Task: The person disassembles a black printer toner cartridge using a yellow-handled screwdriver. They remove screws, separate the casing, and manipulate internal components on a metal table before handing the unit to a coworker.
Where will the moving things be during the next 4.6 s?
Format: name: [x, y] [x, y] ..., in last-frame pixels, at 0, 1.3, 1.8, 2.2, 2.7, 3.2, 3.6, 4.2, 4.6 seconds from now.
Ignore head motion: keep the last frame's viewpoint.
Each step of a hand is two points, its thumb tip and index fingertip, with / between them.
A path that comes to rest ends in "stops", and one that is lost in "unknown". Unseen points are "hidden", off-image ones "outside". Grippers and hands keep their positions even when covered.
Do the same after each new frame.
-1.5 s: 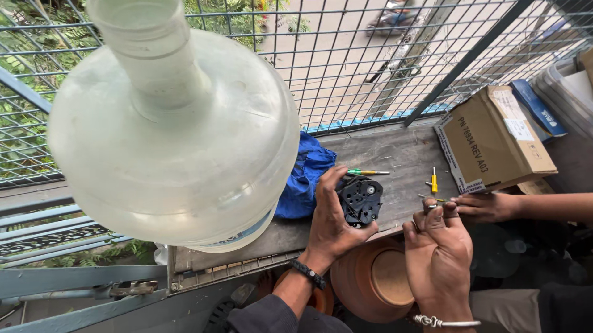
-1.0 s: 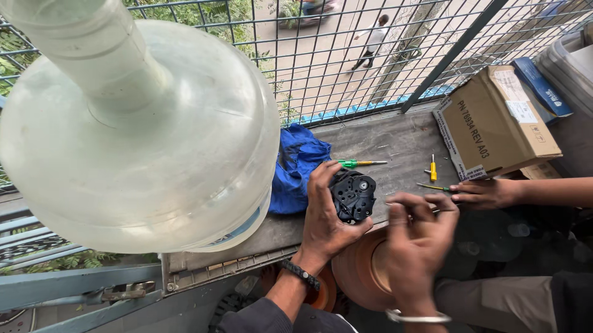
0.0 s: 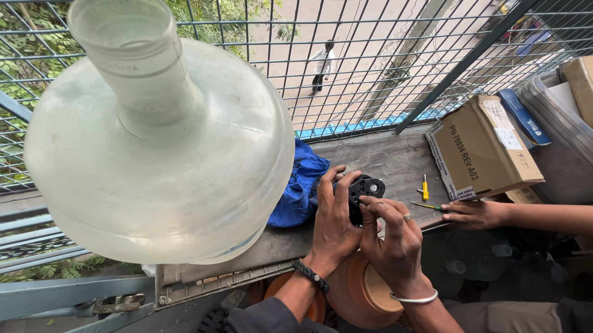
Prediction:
right hand: [363, 206]/[374, 205] [402, 195]/[412, 174] [390, 193]/[395, 173] [379, 195]/[396, 174] [368, 197]/[394, 181] [370, 197]/[398, 172] [370, 200]/[392, 182] [369, 203]/[398, 178] [368, 199]/[400, 163]

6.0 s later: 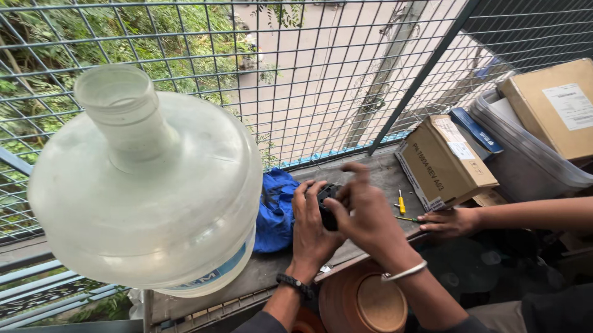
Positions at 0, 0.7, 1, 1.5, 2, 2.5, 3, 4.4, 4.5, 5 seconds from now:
yellow-handled screwdriver: hidden [398, 194] [423, 175] [367, 180] [357, 183] [354, 183] [351, 187] hidden hidden hidden
right hand: [333, 199]/[347, 166] [399, 204]/[408, 200] [423, 177]/[426, 177] [360, 183]/[359, 174] [349, 187]/[351, 182] [347, 186]/[351, 180] [341, 189]/[344, 173] [333, 203]/[334, 176] [334, 204]/[336, 186] [331, 201]/[330, 183]

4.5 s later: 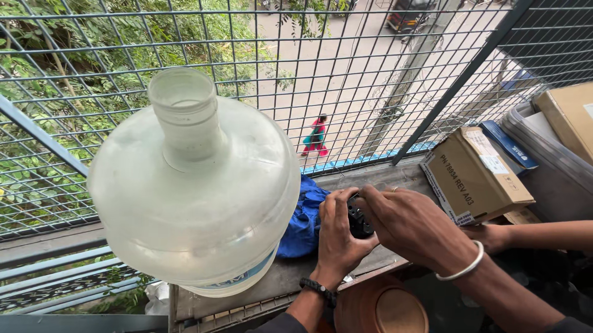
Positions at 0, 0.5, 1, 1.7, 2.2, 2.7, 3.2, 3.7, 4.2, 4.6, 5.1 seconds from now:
black toner cartridge: [359, 218] [359, 218] [356, 215] [368, 221] [362, 232] [363, 236] [362, 235] [359, 231] stops
yellow-handled screwdriver: hidden hidden hidden [392, 224] [419, 261] [424, 275] [425, 276] [436, 265] [428, 262] stops
left hand: [380, 230]/[355, 187] [379, 230]/[355, 186] [374, 231]/[350, 186] [385, 244]/[365, 196] [404, 273]/[392, 222] [406, 281]/[400, 232] [402, 281]/[401, 232] [403, 273]/[393, 223] stops
right hand: [363, 214]/[366, 195] [362, 210]/[360, 193] [366, 215]/[373, 202] [400, 237]/[399, 221] [426, 261]/[433, 274] [428, 275]/[436, 288] [432, 283]/[439, 286] [435, 275]/[438, 254] [427, 266]/[433, 255] stops

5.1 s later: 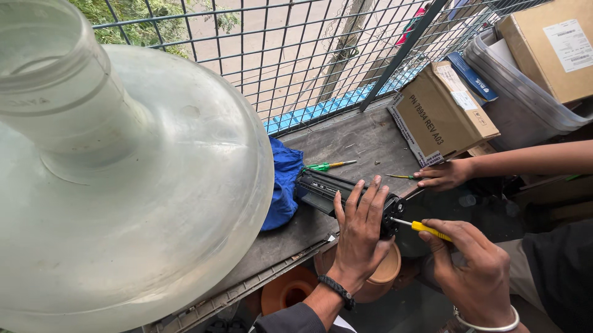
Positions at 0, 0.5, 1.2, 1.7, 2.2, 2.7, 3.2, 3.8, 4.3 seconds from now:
right hand: [425, 234]/[431, 221] [418, 235]/[419, 219] [421, 221]/[433, 209] [424, 218]/[423, 205] [423, 223]/[423, 215] [414, 221]/[424, 203] [414, 215]/[426, 197] [403, 223]/[405, 207] [411, 218]/[414, 225]

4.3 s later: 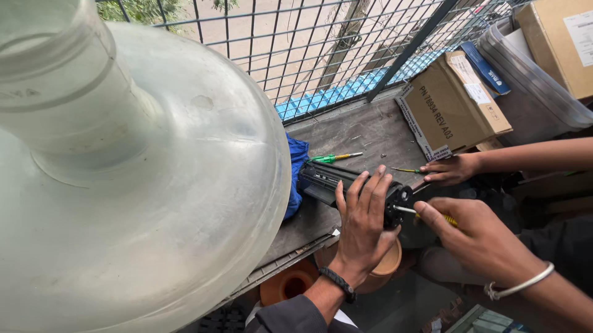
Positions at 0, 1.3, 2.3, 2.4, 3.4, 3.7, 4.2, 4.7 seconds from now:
yellow-handled screwdriver: [434, 216] [395, 225] [375, 216] [384, 220] [386, 217] [384, 215] [381, 211] [378, 207]
right hand: [422, 216]/[424, 223] [419, 223]/[423, 213] [426, 213]/[409, 195] [410, 206]/[402, 183] [419, 215]/[413, 195] [422, 208]/[425, 201] [432, 222]/[421, 203] [414, 201]/[416, 208]

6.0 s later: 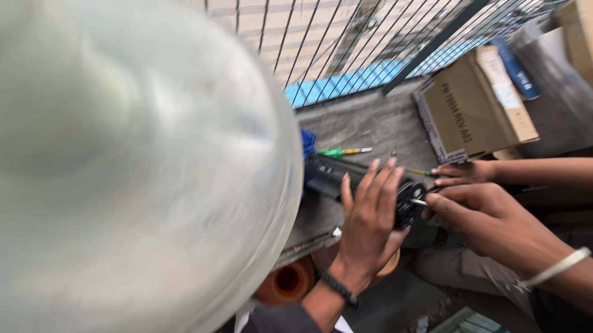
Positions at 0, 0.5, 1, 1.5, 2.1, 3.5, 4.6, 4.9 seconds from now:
black toner cartridge: [359, 187] [331, 208] [356, 168] [363, 163] [356, 167] [335, 170] stops
yellow-handled screwdriver: [425, 203] [387, 171] [402, 158] stops
left hand: [407, 229]/[398, 168] [353, 235]/[343, 184] [379, 199]/[367, 142] [387, 196]/[369, 135] [385, 195]/[363, 140] [384, 204]/[366, 151] stops
right hand: [433, 200]/[435, 215] [379, 175]/[382, 169] [410, 141]/[410, 138] [416, 127]/[421, 124] [406, 167]/[405, 154] [378, 178]/[425, 145] [380, 174]/[425, 140] [381, 173]/[421, 138]

